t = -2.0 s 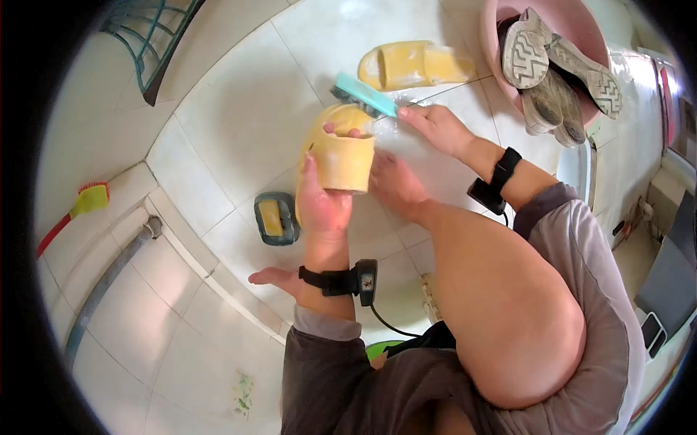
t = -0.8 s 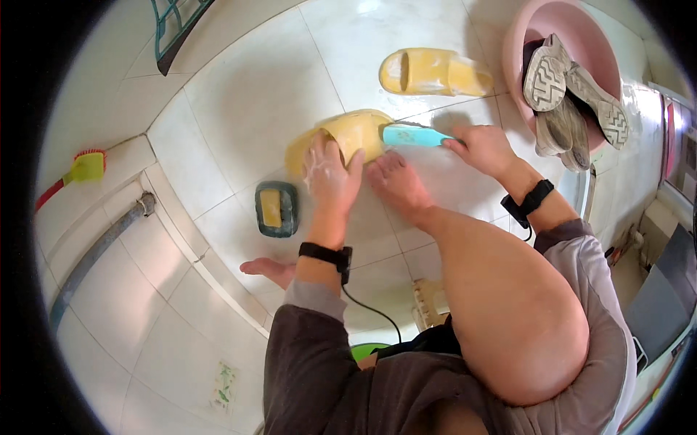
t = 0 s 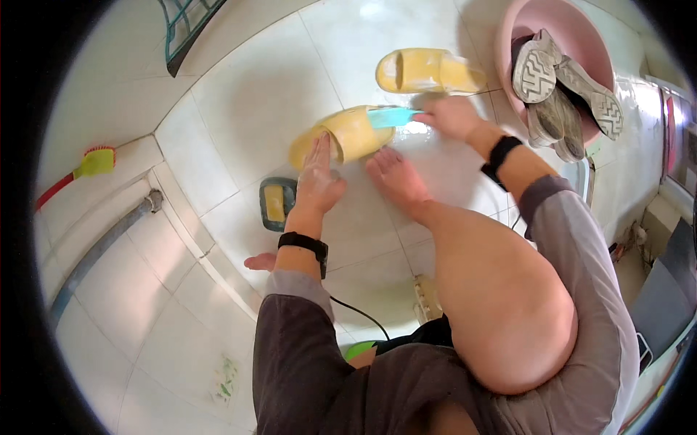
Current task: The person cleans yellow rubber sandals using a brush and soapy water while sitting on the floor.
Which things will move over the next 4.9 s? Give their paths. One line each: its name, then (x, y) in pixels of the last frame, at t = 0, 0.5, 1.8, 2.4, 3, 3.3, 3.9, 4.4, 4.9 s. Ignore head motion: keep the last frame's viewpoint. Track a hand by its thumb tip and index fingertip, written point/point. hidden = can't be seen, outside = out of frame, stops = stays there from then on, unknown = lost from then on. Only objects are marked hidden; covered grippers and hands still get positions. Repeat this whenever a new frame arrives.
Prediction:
yellow rubber sandal: (342, 136) (340, 136) (340, 136) (341, 135) (339, 137) (344, 134) (324, 103) (344, 133) (347, 135)
turquoise scrub brush: (393, 116) (387, 134) (388, 116) (386, 117) (388, 125) (388, 137) (407, 88) (372, 108) (389, 105)
left hand: (337, 176)/(327, 134) (329, 175)/(320, 133) (328, 176)/(324, 136) (330, 173)/(324, 134) (336, 172)/(323, 134) (362, 148)/(335, 127) (333, 133)/(329, 123) (356, 167)/(322, 135) (351, 166)/(326, 133)
right hand: (416, 121)/(429, 118) (399, 136)/(412, 133) (403, 130)/(417, 126) (401, 127)/(416, 126) (404, 126)/(417, 125) (399, 138)/(415, 134) (430, 112)/(434, 120) (398, 127)/(406, 123) (411, 126)/(427, 124)

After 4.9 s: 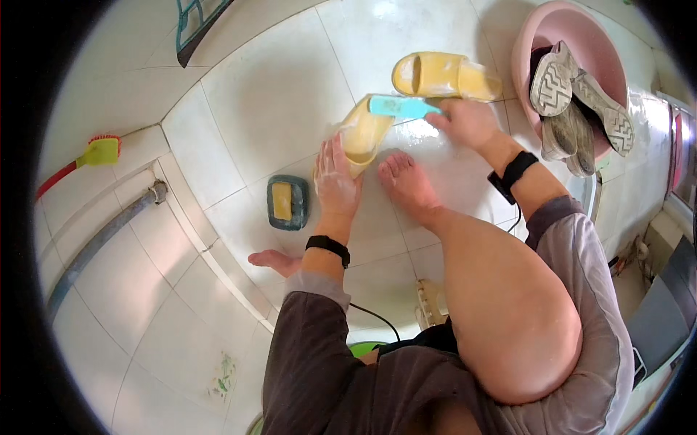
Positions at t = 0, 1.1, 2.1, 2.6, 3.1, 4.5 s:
yellow rubber sandal: (358, 136) (358, 138) (359, 139) (359, 139) (359, 139) (375, 157)
turquoise scrub brush: (402, 108) (395, 112) (385, 108) (401, 115) (398, 130) (397, 86)
right hand: (423, 131)/(440, 130) (419, 131)/(424, 122) (408, 127)/(421, 128) (427, 136)/(438, 132) (424, 144)/(436, 138) (429, 109)/(435, 121)

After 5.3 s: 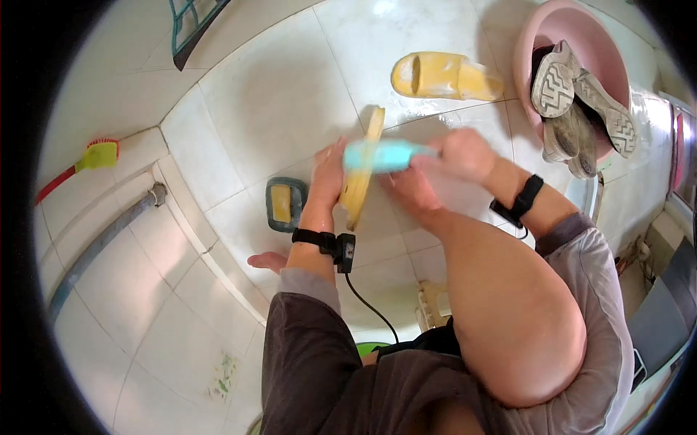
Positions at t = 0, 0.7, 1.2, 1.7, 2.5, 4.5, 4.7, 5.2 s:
yellow rubber sandal: (362, 174) (369, 176) (371, 173) (380, 154) (370, 144) (367, 101) (364, 72) (363, 73)
turquoise scrub brush: (383, 156) (406, 122) (402, 126) (397, 108) (393, 117) (399, 71) (384, 97) (385, 98)
left hand: (344, 152)/(343, 141) (349, 142)/(351, 146) (354, 141)/(354, 142) (388, 151)/(371, 144) (377, 149)/(364, 146) (370, 103)/(349, 103) stops
right hand: (420, 163)/(433, 157) (425, 151)/(440, 151) (428, 143)/(439, 143) (423, 122)/(439, 137) (423, 129)/(436, 138) (450, 70)/(454, 76) (435, 96)/(445, 95) (435, 95)/(447, 93)

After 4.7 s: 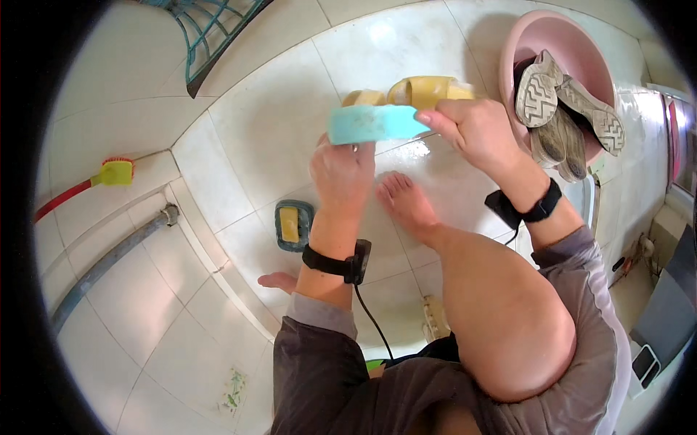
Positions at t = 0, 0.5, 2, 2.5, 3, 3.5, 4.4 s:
yellow rubber sandal: (362, 101) (361, 102) (367, 135) (351, 153) (355, 148) (355, 163) (377, 181)
turquoise scrub brush: (380, 123) (381, 124) (386, 115) (371, 134) (372, 167) (375, 179) (412, 130)
left hand: (373, 128)/(352, 128) (371, 127)/(353, 128) (366, 126)/(351, 122) (358, 147)/(344, 139) (358, 190)/(347, 185) (354, 213)/(345, 202) (378, 228)/(369, 198)
right hand: (423, 119)/(434, 117) (424, 118)/(436, 115) (432, 104)/(449, 109) (411, 133)/(421, 143) (406, 161)/(416, 169) (404, 168)/(420, 174) (435, 136)/(443, 149)

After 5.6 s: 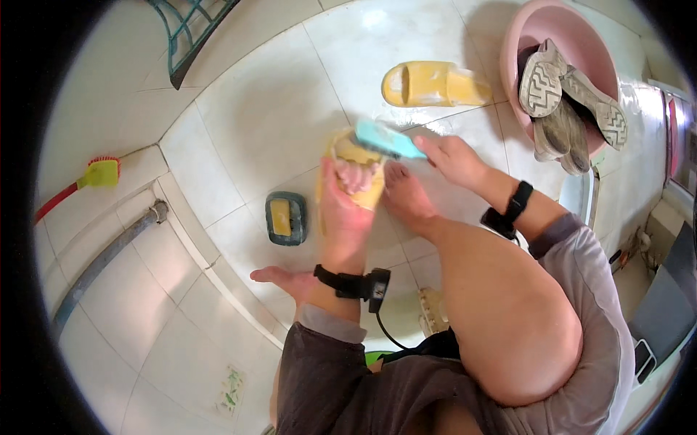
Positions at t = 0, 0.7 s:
yellow rubber sandal: (353, 183) (336, 200)
turquoise scrub brush: (389, 140) (373, 140)
left hand: (322, 158)/(339, 182) (356, 171)/(373, 198)

